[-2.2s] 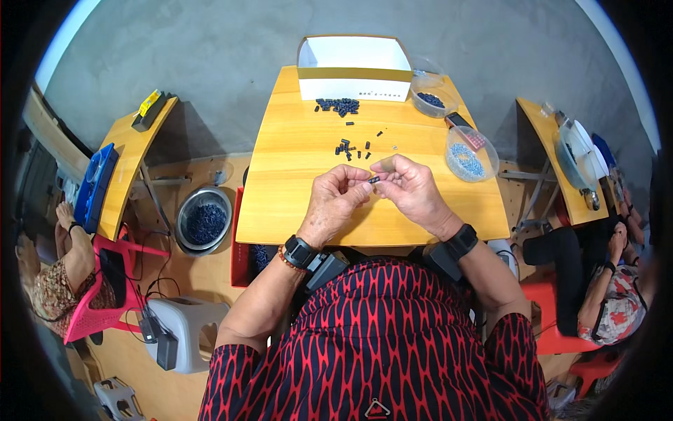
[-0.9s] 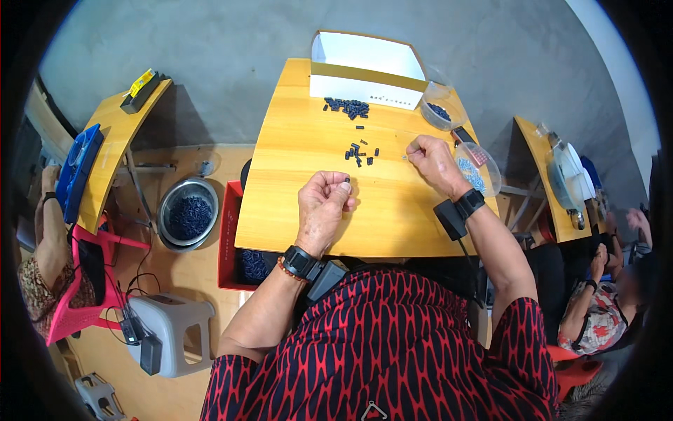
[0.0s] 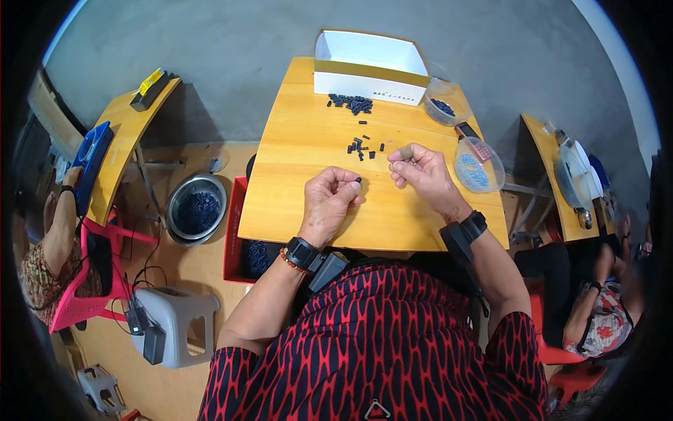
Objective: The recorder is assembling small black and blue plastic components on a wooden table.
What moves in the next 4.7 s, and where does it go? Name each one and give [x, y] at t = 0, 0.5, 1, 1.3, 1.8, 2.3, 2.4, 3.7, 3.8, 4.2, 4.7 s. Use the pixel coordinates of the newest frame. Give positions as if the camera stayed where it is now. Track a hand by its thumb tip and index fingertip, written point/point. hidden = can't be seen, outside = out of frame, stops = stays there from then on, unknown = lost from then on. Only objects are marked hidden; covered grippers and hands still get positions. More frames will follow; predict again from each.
small black plastic sleeve: [359, 180] [362, 181] [363, 184] [366, 187] [370, 189] [366, 190] [366, 192] [363, 182] stops
small dark plastic insert: [366, 137] [366, 137] [366, 137] [366, 137] [366, 137] [366, 137] [366, 137] hidden hidden [371, 174] [373, 177]
tiny pale blue component: [390, 162] [363, 178] hidden hidden hidden hidden hidden hidden hidden hidden hidden
left hand: [358, 183]/[357, 181] [361, 183]/[360, 182] [362, 185]/[361, 184] [364, 189]/[363, 187] [368, 192]/[368, 190] [365, 193]/[365, 188] [366, 192]/[366, 189] [363, 184]/[362, 181] [363, 184]/[362, 181] [367, 186]/[367, 182] [367, 186]/[367, 184]
right hand: [396, 164]/[394, 159] [370, 177]/[367, 175] [370, 183]/[367, 179] [374, 188]/[375, 187] [379, 191]/[375, 187] [372, 194]/[372, 191] [371, 195]/[371, 194] [371, 139]/[369, 136] [373, 135]/[373, 133] [378, 174]/[371, 168] [381, 175]/[377, 171]

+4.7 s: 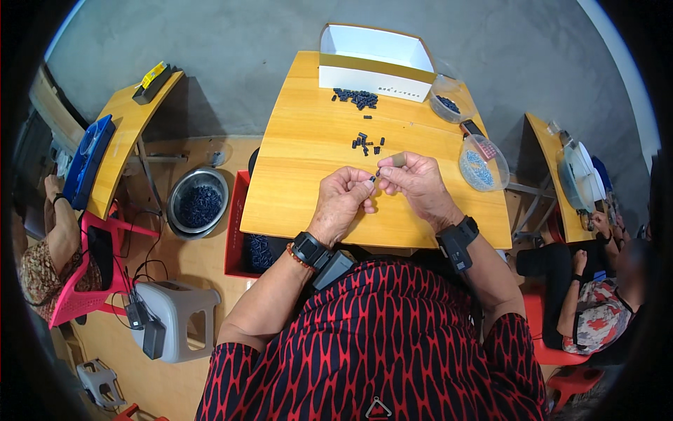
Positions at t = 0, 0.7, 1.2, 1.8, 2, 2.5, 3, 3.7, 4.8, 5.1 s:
small black plastic sleeve: [372, 179] [372, 178] [369, 179] [374, 181] [373, 179] [375, 181] hidden hidden [242, 210] hidden
left hand: [371, 181]/[371, 179] [371, 181]/[371, 180] [371, 181]/[370, 182] [372, 183]/[373, 183] [368, 180]/[370, 182] [370, 181]/[373, 185] [369, 184]/[368, 189] [229, 199]/[228, 203] [239, 211]/[244, 212] [250, 216]/[253, 216]
right hand: [385, 170]/[381, 166] [381, 170]/[378, 168] [377, 174]/[377, 176] [380, 183]/[375, 174] [376, 189]/[373, 171] [374, 192]/[375, 181] [371, 196]/[368, 184] [387, 143]/[385, 135] [405, 167]/[405, 163] [412, 166]/[411, 163]

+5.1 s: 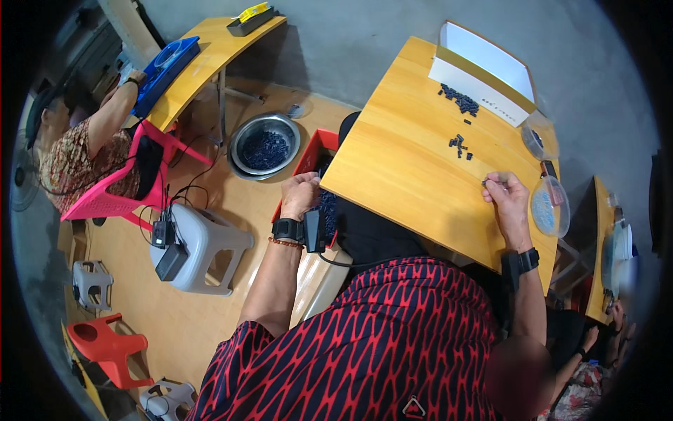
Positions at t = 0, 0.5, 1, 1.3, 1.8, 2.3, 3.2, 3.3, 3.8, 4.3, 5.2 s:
small black plastic sleeve: hidden [472, 174] [465, 183] [459, 187] [461, 185] [461, 191] [454, 184] [454, 182] [458, 186] stops
left hand: [316, 177]/[318, 178] [331, 137]/[330, 127] [456, 184]/[454, 181] [450, 186]/[448, 181] [453, 187]/[453, 177] [452, 195]/[452, 190] [448, 189]/[448, 185] [449, 187]/[449, 182] [451, 188]/[452, 185] stops
right hand: [490, 181]/[489, 178] [474, 178]/[473, 165] [463, 187]/[465, 176] [457, 190]/[458, 183] [464, 188]/[465, 176] [459, 192]/[460, 184] [496, 149]/[500, 151] [494, 154]/[498, 155] [467, 185]/[462, 181] [467, 190]/[468, 185] [464, 190]/[461, 189]

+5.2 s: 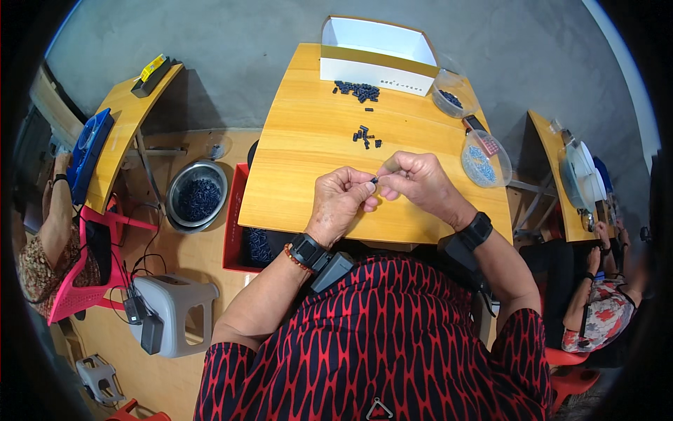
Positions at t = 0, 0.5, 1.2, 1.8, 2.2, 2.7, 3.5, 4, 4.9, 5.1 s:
small black plastic sleeve: [374, 180] [371, 182] [364, 177] [353, 168] [355, 169] [359, 170] stops
small dark plastic insert: [371, 137] [371, 137] [371, 137] [371, 137] [377, 136] [384, 134] [376, 154] [370, 169] stops
left hand: [372, 184]/[373, 180] [370, 184]/[370, 181] [364, 179]/[362, 177] [353, 171]/[349, 168] [356, 172]/[353, 168] [360, 172]/[357, 168] [364, 174]/[362, 173] stops
right hand: [384, 180]/[381, 179] [380, 188]/[381, 186] [413, 176]/[408, 171] [397, 141]/[396, 139] [377, 134]/[378, 133] [392, 136]/[392, 137] [372, 175]/[370, 177] [377, 165]/[374, 164] stops

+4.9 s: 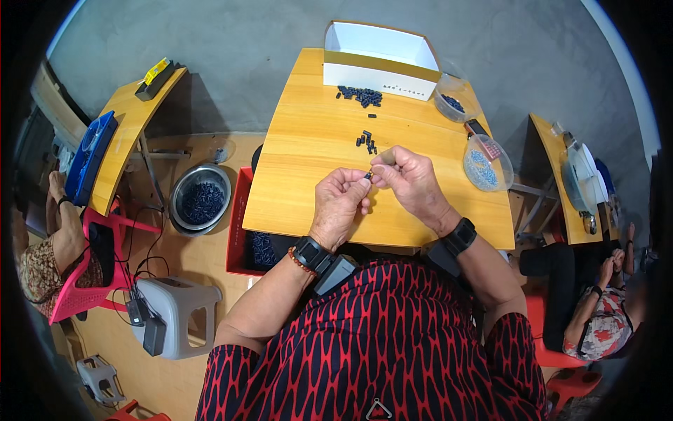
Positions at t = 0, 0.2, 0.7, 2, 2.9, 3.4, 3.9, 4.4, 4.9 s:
small black plastic sleeve: [368, 176] [367, 176] [366, 178] hidden hidden [226, 150] hidden hidden hidden
left hand: [366, 177]/[367, 178] [366, 178]/[367, 178] [366, 179]/[364, 180] [376, 179]/[378, 183] [376, 185]/[377, 190] [222, 151]/[218, 154] [244, 206]/[250, 205] [249, 213]/[254, 211] [185, 198]/[180, 195]
right hand: [378, 167]/[376, 167] [377, 168]/[374, 168] [375, 173]/[378, 172] [377, 188]/[377, 172] [375, 197]/[374, 187] [483, 149]/[483, 140] [476, 175]/[473, 158] [477, 174]/[474, 164] [486, 165]/[483, 161]

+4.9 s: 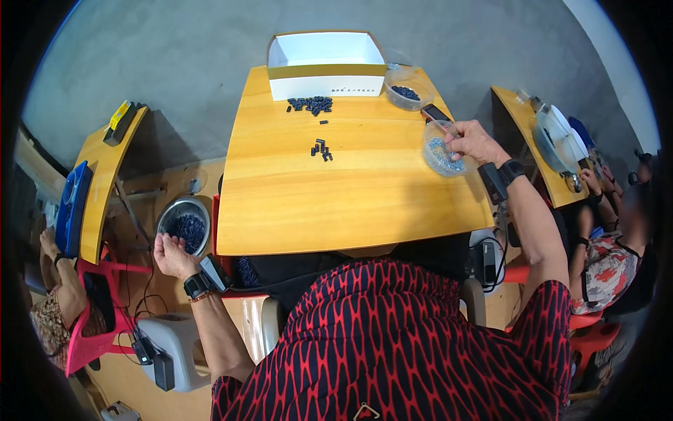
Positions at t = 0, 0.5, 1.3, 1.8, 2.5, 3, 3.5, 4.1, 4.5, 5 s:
pinch of tiny pale blue components: [449, 147] [421, 147] [372, 149] stops
left hand: [166, 234]/[161, 233] [217, 171]/[211, 161] [306, 169]/[301, 160] [307, 170]/[302, 161] [309, 170]/[304, 161] [310, 172]/[307, 161] [309, 171]/[305, 161] [310, 171]/[306, 161] [321, 178]/[315, 164] [328, 178]/[321, 169]
right hand: [448, 147]/[445, 143] [387, 145]/[384, 143] [389, 152]/[388, 149] [386, 151]/[386, 149] [384, 153]/[388, 152] [383, 143]/[383, 140] [385, 143]/[381, 140] [382, 150]/[380, 147] [380, 147]/[378, 144] [370, 194]/[368, 188]

